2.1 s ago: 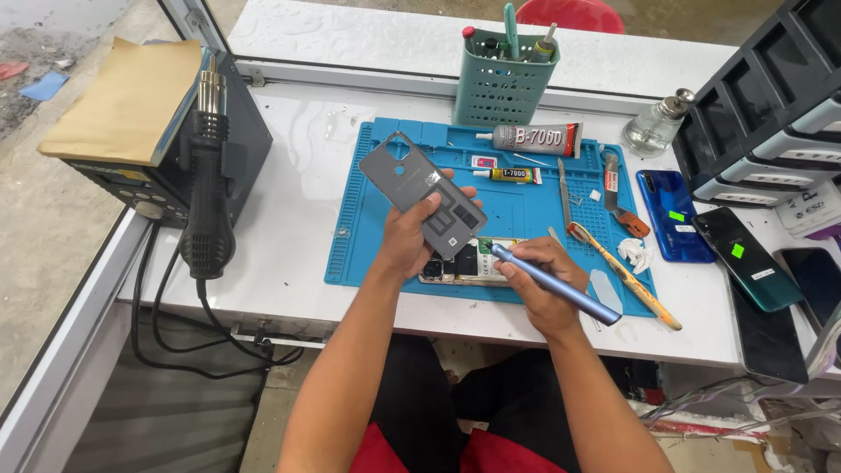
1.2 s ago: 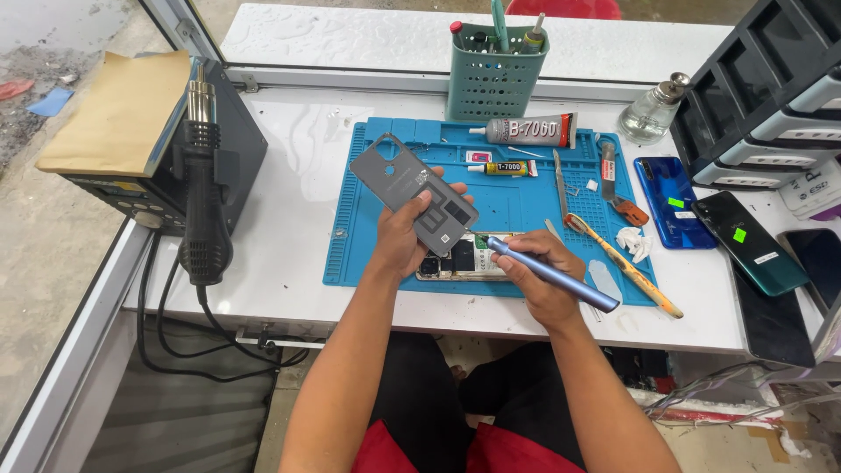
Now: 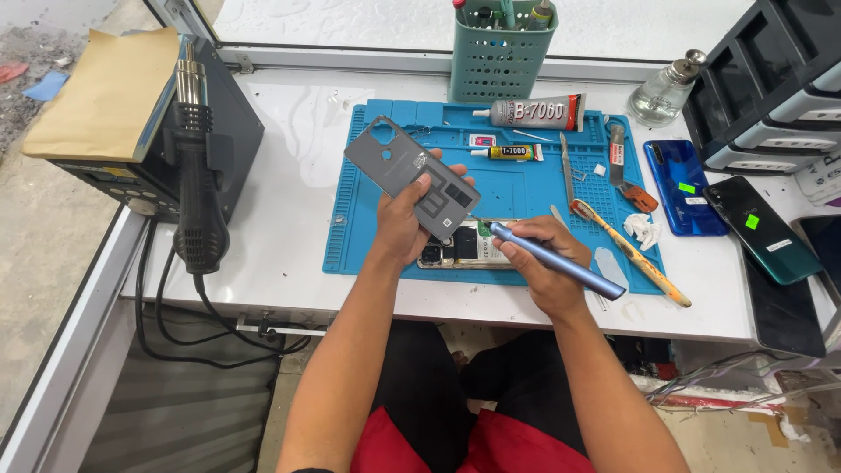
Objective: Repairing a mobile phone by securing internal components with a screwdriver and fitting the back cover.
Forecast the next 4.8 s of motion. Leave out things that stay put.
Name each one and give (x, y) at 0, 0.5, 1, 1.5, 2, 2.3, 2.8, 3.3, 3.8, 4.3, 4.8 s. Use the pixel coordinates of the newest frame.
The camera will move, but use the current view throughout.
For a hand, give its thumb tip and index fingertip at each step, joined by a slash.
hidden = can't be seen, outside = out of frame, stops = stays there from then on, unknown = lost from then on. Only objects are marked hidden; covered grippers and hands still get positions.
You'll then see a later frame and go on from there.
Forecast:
phone back cover, grey inside and white outside: (411, 177) (409, 177) (406, 175) (440, 193) (466, 233) (480, 167) (467, 176) (433, 181) (419, 181) (430, 185) (430, 186)
blue pen-shaped electric screwdriver: (557, 261) (540, 268) (541, 267) (569, 234) (534, 211) (554, 194) (555, 204) (508, 235) (584, 231) (597, 248) (593, 246)
left hand: (425, 178)/(439, 151) (422, 176)/(434, 150) (418, 174)/(432, 148) (451, 211)/(469, 183) (455, 250)/(490, 232) (350, 198)/(452, 173) (420, 204)/(442, 169) (451, 193)/(462, 149) (429, 188)/(456, 156) (438, 196)/(467, 165) (440, 193)/(464, 165)
right hand: (503, 244)/(513, 234) (486, 260)/(496, 245) (487, 263)/(497, 248) (548, 228)/(525, 217) (497, 212)/(510, 219) (518, 182)/(535, 199) (509, 194)/(519, 200) (474, 225)/(474, 229) (542, 222)/(549, 210) (556, 231)/(564, 222) (549, 231)/(557, 223)

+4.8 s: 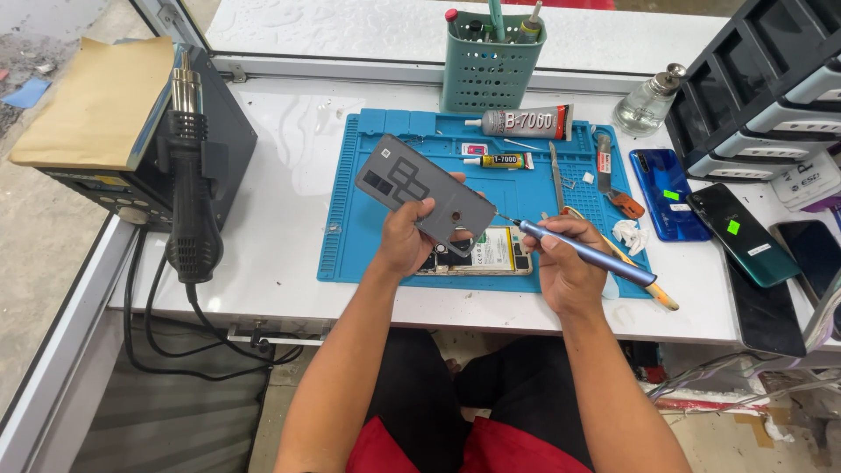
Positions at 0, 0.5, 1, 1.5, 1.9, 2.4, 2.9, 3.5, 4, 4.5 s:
blue pen-shaped electric screwdriver: (585, 252) (583, 252) (575, 254) (567, 258) (559, 257) (565, 247) (560, 248) stops
left hand: (435, 201)/(458, 174) (432, 202)/(457, 173) (428, 198)/(452, 169) (423, 193)/(441, 166) (427, 193)/(442, 165) (441, 200)/(451, 177) (440, 198)/(453, 177) (444, 201)/(453, 185) stops
right hand: (542, 238)/(550, 230) (543, 238)/(549, 231) (532, 244)/(538, 236) (524, 254)/(528, 245) (516, 254)/(521, 244) (526, 239)/(534, 226) (522, 241)/(529, 229) (519, 241)/(527, 229) stops

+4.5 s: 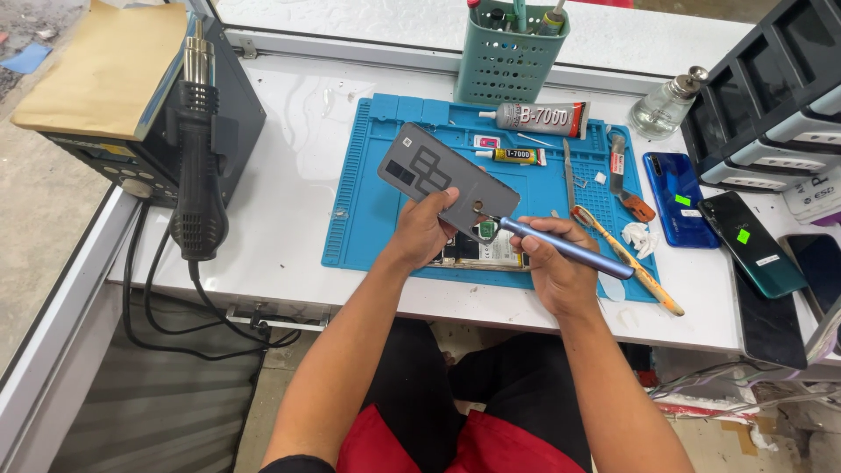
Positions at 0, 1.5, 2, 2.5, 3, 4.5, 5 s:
right hand: (524, 239)/(531, 226) (525, 239)/(533, 225) (524, 238)/(532, 222) (525, 238)/(531, 225) (537, 233)/(543, 221) (537, 236)/(536, 223) (547, 235)/(543, 216)

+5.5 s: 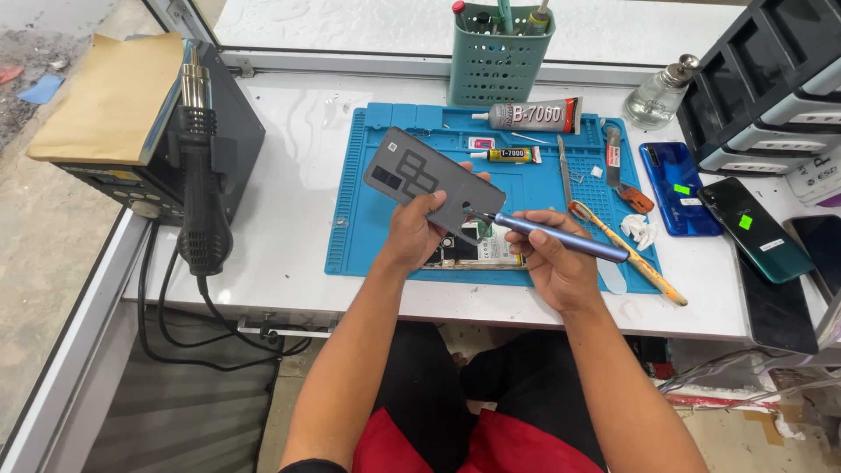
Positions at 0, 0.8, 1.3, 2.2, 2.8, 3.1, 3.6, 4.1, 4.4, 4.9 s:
phone back cover, grey inside and white outside: (435, 185) (433, 184) (433, 183) (419, 177) (416, 180) (417, 188) (418, 188) (417, 186) stops
blue pen-shaped electric screwdriver: (559, 238) (551, 242) (546, 244) (559, 244) (566, 240) (569, 240) (573, 238) (599, 252) (635, 262) (648, 267)
left hand: (448, 194)/(469, 163) (440, 189)/(454, 162) (437, 189)/(447, 161) (424, 180)/(437, 154) (428, 188)/(443, 151) (421, 194)/(451, 157) (379, 169)/(456, 163) (385, 169)/(457, 163) (380, 170)/(451, 163) (375, 169)/(447, 158)
right hand: (535, 234)/(529, 217) (522, 242)/(519, 227) (519, 245)/(515, 229) (532, 241)/(529, 227) (545, 235)/(538, 222) (549, 233)/(539, 224) (567, 220)/(560, 216) (626, 220)/(582, 248) (661, 227)/(617, 263) (676, 231)/(631, 264)

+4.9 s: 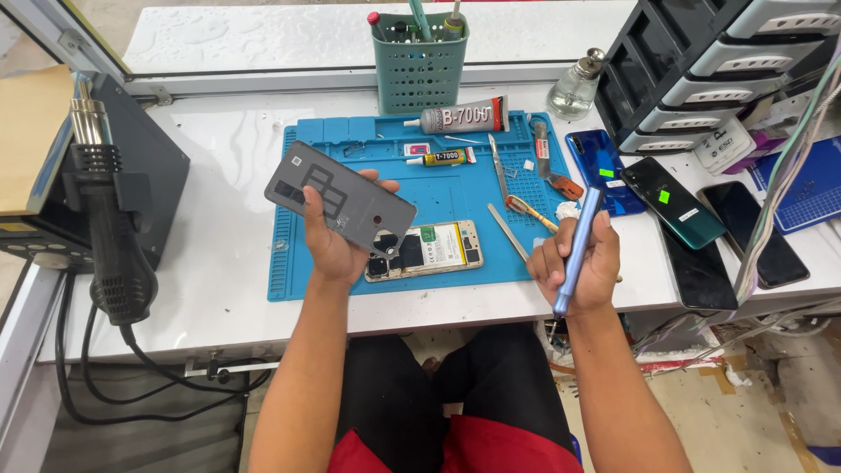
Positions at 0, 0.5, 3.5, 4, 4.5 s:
phone back cover, grey inside and white outside: (342, 198) (345, 200) (342, 202) (337, 202) (396, 211)
blue pen-shaped electric screwdriver: (577, 252) (705, 207) (574, 219) stops
left hand: (299, 189)/(373, 170) (312, 191)/(363, 173) (314, 188)/(376, 171) (319, 192)/(374, 171) (430, 235)/(413, 183)
right hand: (600, 215)/(565, 251) (722, 187)/(727, 187) unknown

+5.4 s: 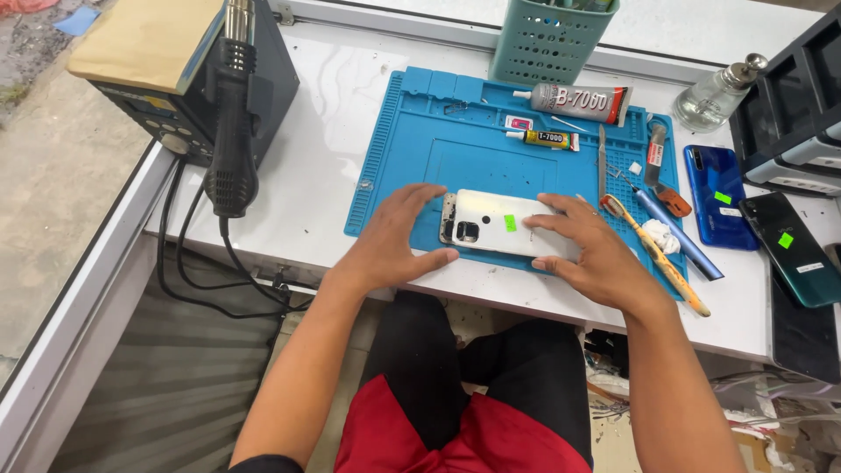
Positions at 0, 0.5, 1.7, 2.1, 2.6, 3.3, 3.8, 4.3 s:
phone back cover, grey inside and white outside: (513, 225) (497, 222) (497, 224) (499, 226) (500, 223) (506, 229) (517, 173) (522, 161)
phone body with exposed battery: (449, 218) (449, 218) (449, 218) (449, 218) (503, 226) (511, 224) (523, 172) (527, 160)
left hand: (453, 258)/(443, 191) (442, 243)/(444, 225) (450, 234)/(441, 228) (467, 239)/(472, 202) (472, 242)/(480, 192) (491, 215)/(484, 208) (528, 137)/(520, 155) (536, 128)/(525, 147)
right hand: (536, 266)/(526, 229) (518, 260)/(507, 223) (517, 260)/(504, 226) (519, 246)/(505, 231) (515, 248)/(514, 199) (539, 225)/(527, 220) (539, 211)/(530, 196) (547, 213)/(523, 214)

